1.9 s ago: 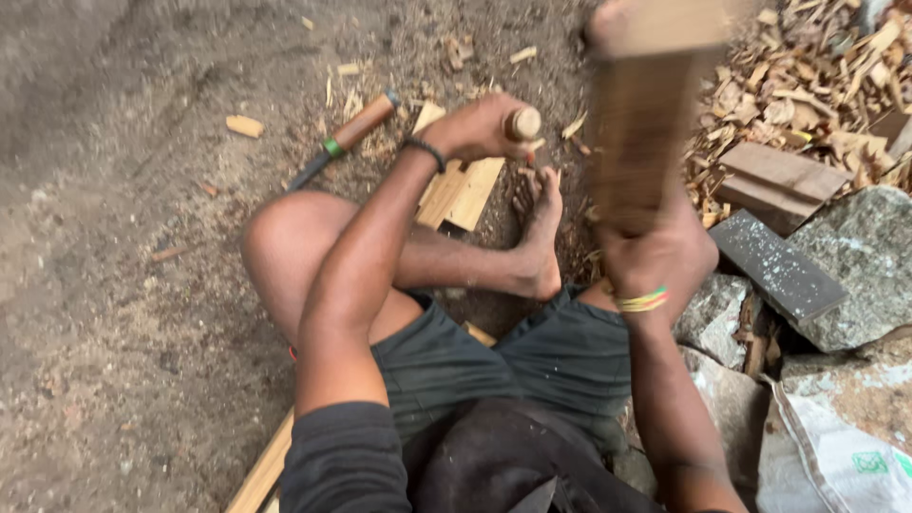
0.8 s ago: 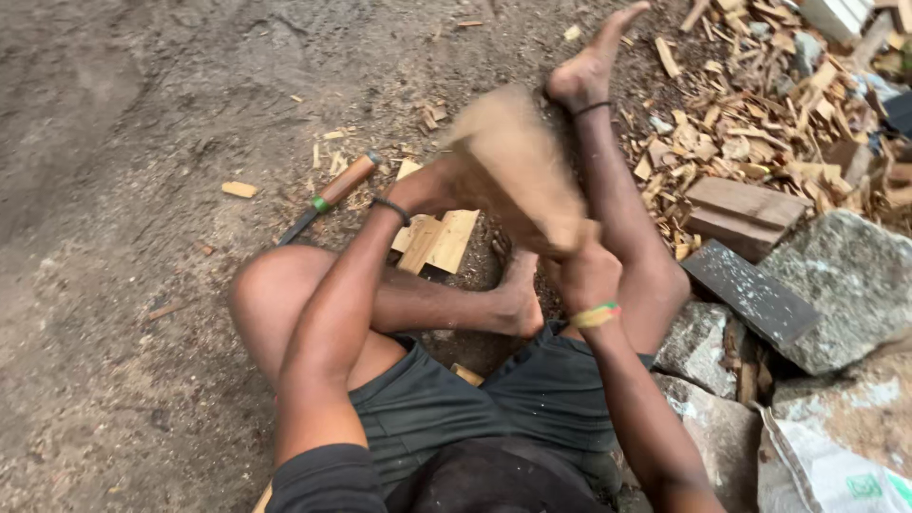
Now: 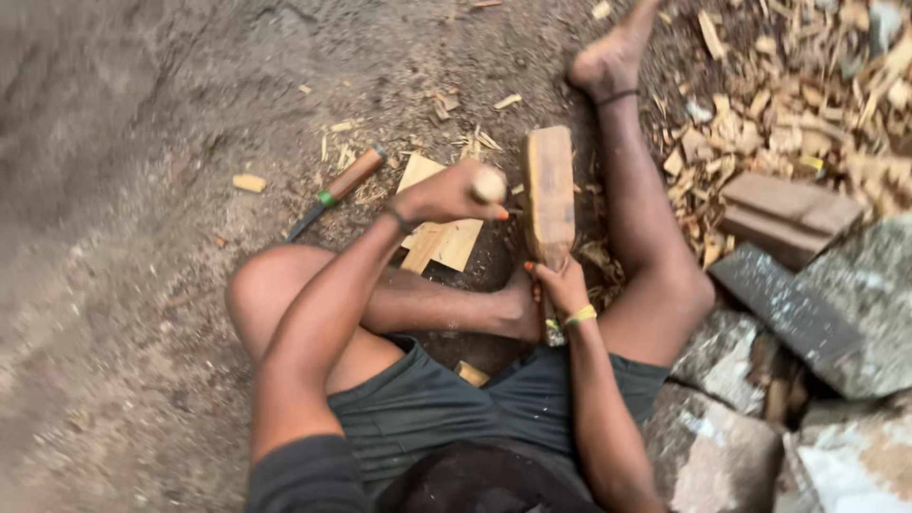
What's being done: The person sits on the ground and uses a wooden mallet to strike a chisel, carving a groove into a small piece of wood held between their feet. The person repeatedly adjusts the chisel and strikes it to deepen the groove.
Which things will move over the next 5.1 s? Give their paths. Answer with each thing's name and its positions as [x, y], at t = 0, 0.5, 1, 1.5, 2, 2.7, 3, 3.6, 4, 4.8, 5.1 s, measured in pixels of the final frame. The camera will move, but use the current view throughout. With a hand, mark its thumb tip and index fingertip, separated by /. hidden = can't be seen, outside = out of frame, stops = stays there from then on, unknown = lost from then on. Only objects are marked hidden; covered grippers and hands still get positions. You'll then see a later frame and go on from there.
wooden mallet: [550, 207] [556, 203] [555, 200] [556, 203] [557, 200] [558, 198] [558, 196] [662, 162] [732, 242] [722, 228] [720, 220]
chisel with a pale-topped wooden handle: [484, 188] [457, 178] [493, 171] [509, 175] [511, 172] [525, 178] [513, 189] [502, 167] [491, 168] [525, 175] [524, 171]
left hand: [501, 220]/[488, 207] [492, 201]/[472, 192] [515, 196]/[495, 184] [523, 199]/[510, 187] [522, 198]/[511, 185] [525, 206]/[513, 192] [520, 217]/[518, 198] [515, 201]/[505, 186] [505, 205]/[494, 196] [534, 200]/[520, 189] [533, 196]/[523, 185]
right hand: [532, 266]/[537, 265] [535, 258]/[542, 262] [537, 254]/[543, 261] [538, 254]/[541, 262] [539, 253]/[543, 262] [540, 247]/[544, 258] [539, 250]/[544, 258] [608, 248]/[626, 260] [655, 251]/[670, 256] [615, 283]/[637, 278] [617, 281]/[635, 278]

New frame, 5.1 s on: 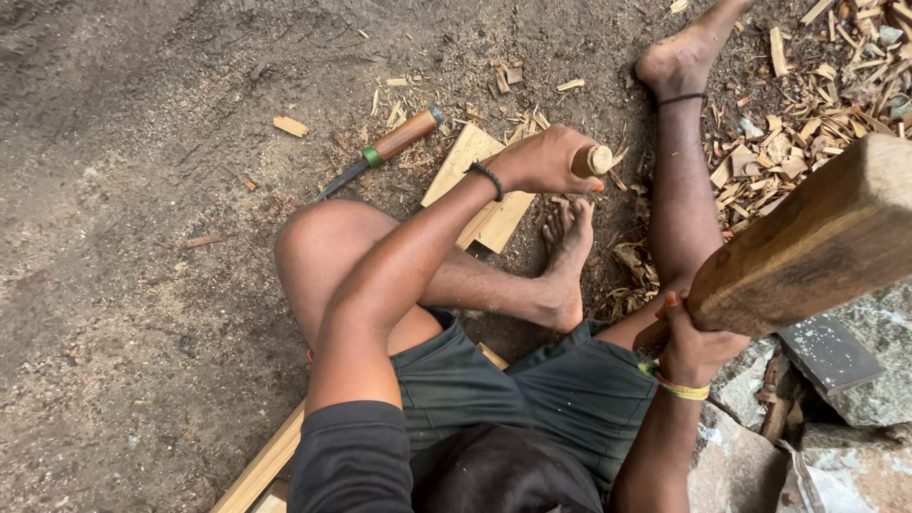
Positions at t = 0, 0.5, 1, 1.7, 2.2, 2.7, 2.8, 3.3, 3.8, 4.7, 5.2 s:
wooden mallet: [801, 249] [816, 276] [817, 259] [729, 238] [733, 234] [737, 233] [741, 228] [810, 252] [748, 185] [762, 191] [777, 198]
chisel with a pale-topped wooden handle: [593, 161] [588, 142] [579, 156] [580, 163] [586, 157] [591, 155] [592, 159] [596, 178] [580, 146] [589, 159] [555, 158]
left hand: [597, 188]/[587, 175] [601, 170]/[585, 156] [589, 189]/[577, 175] [589, 195]/[581, 177] [590, 193]/[584, 175] [593, 189]/[578, 173] [592, 191]/[580, 173] [591, 204]/[577, 187] [585, 182]/[575, 164] [586, 190]/[577, 168] [565, 192]/[562, 166]
right hand: [673, 292]/[692, 292] [697, 302]/[706, 311] [686, 304]/[696, 305] [649, 302]/[712, 275] [653, 301]/[692, 282] [654, 302]/[688, 285] [654, 298]/[679, 287] [672, 278]/[690, 280] [649, 270]/[698, 249] [649, 272]/[695, 260] [651, 269]/[712, 255]

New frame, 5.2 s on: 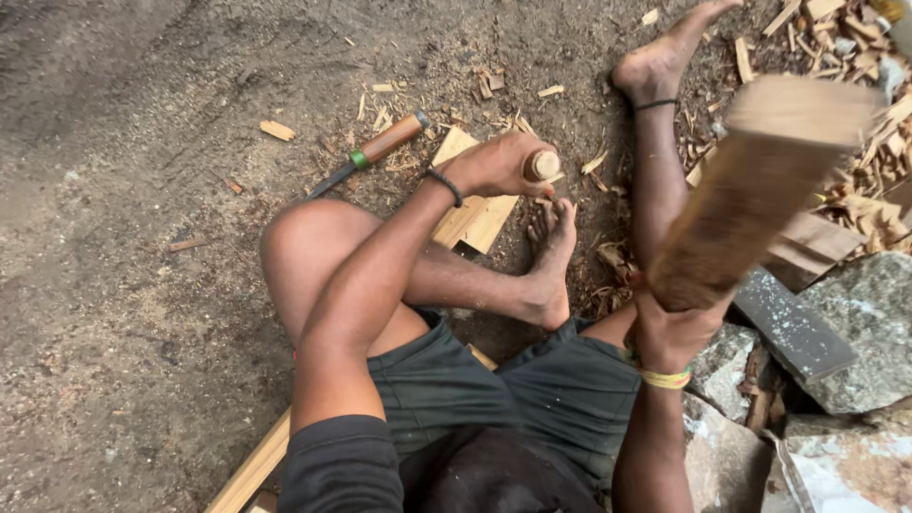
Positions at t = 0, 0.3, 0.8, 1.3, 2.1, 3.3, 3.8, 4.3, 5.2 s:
wooden mallet: [748, 200] [621, 231] [877, 253] [759, 233] [736, 210] [824, 187] [771, 177] [662, 139] [641, 107]
chisel with a pale-topped wooden handle: [540, 165] [534, 160] [523, 152] [541, 174] [539, 179] [501, 175] [505, 180] [518, 196] [524, 171]
left hand: [550, 198]/[547, 173] [530, 205]/[544, 177] [542, 182]/[526, 167] [550, 202]/[538, 182] [536, 209]/[535, 193] [512, 194]/[522, 168] [507, 206]/[511, 182] [532, 207]/[524, 185] [541, 192]/[522, 183]
right hand: [634, 269]/[691, 254] [596, 274]/[639, 238] [641, 289]/[671, 269] [607, 290]/[652, 272] [598, 270]/[644, 238] [608, 263]/[668, 220] [583, 264]/[633, 228] [566, 236]/[600, 216] [617, 204]/[617, 206]

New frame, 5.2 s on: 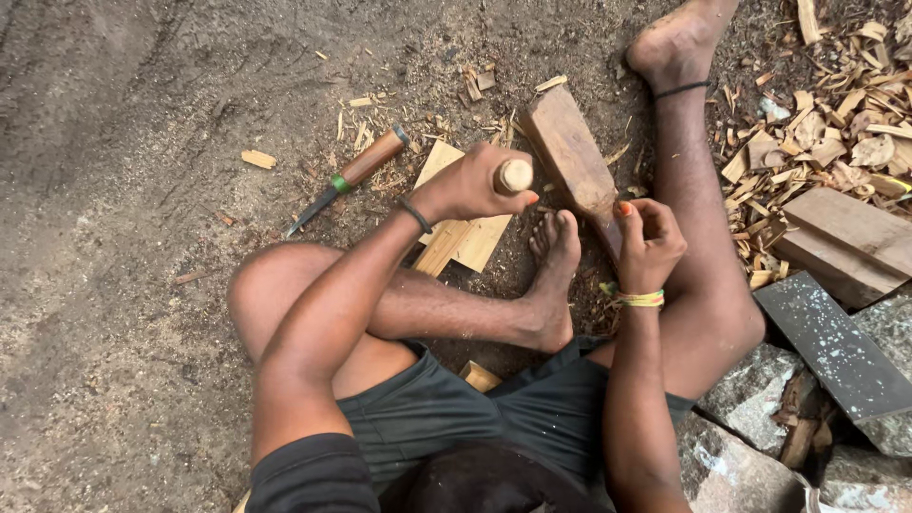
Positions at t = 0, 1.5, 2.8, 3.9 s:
chisel with a pale-topped wooden handle: [512, 177] [476, 180] [508, 178] [502, 180]
left hand: [532, 200]/[511, 189] [498, 196]/[490, 187] [524, 205]/[513, 190] [504, 206]/[496, 187]
right hand: [630, 203]/[631, 204] [479, 153]/[479, 151] [681, 200]/[639, 133] [559, 162]/[514, 119]

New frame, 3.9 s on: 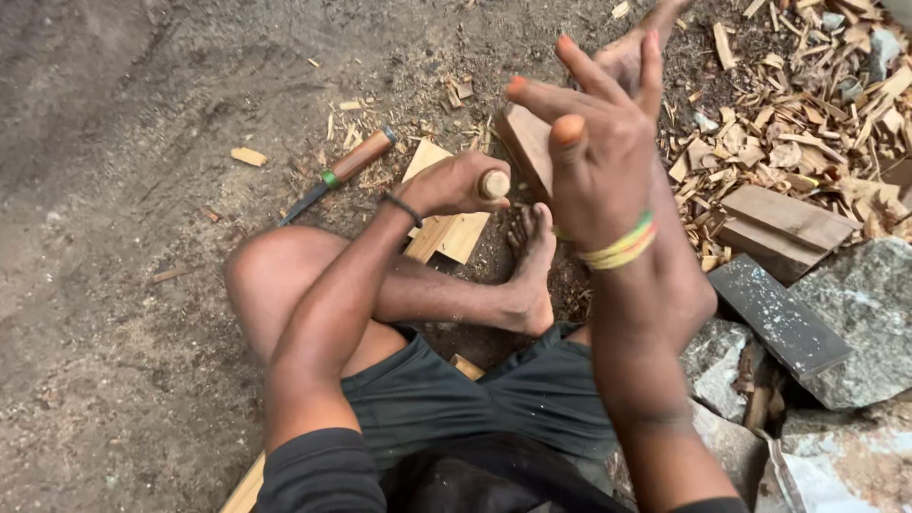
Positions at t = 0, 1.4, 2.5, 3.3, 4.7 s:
chisel with a pale-topped wooden handle: [493, 184] [480, 182] hidden [472, 142] [594, 248]
left hand: [496, 208]/[487, 191] [498, 209]/[501, 173] [490, 207]/[497, 186] [492, 149]/[476, 128] [613, 230]/[604, 226]
right hand: [576, 133]/[527, 107] [471, 151]/[471, 153] [434, 156]/[452, 153] [481, 211]/[490, 213] [543, 234]/[535, 221]

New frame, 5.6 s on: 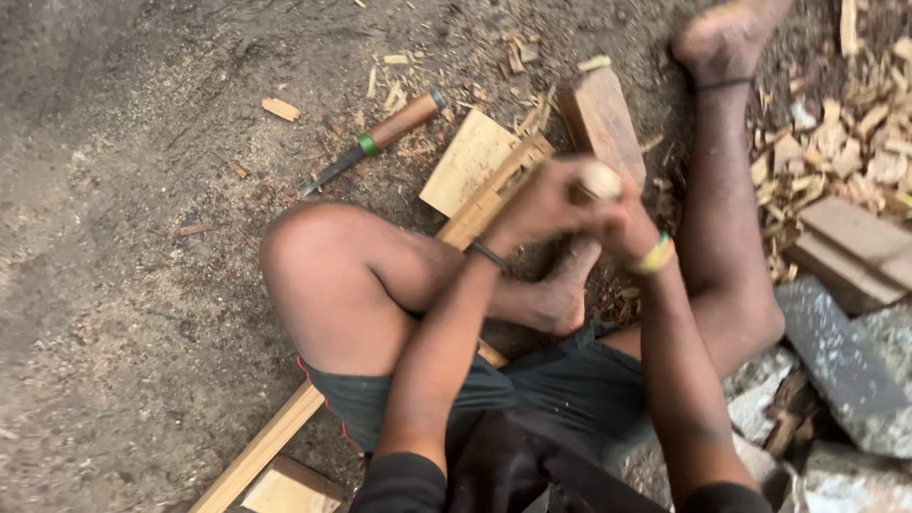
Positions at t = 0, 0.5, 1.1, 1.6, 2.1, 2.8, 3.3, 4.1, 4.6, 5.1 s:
wooden mallet: [604, 131] [604, 131] [597, 132] [594, 135] [601, 129] [685, 105] [866, 162] [718, 113] [796, 119] [635, 115]
chisel with a pale-topped wooden handle: [593, 185] [529, 140] [510, 157] [549, 169] [532, 154] [525, 143] [525, 146] [534, 132] [535, 139] [531, 140]
left hand: [618, 219]/[615, 190] [573, 155]/[549, 141] [558, 170]/[531, 164] [586, 174]/[563, 166] [568, 163]/[549, 162] [564, 149]/[544, 153] [564, 153]/[543, 156] [567, 148]/[550, 139] [571, 152]/[552, 143] [556, 153]/[552, 136]
right hand: [588, 211]/[581, 182] [635, 174]/[642, 172] [586, 197]/[620, 175] [577, 197]/[625, 165] [587, 197]/[615, 172] [632, 194]/[646, 176] [705, 220]/[803, 207] [686, 210]/[799, 158] [736, 203]/[873, 158] [674, 213]/[786, 146]

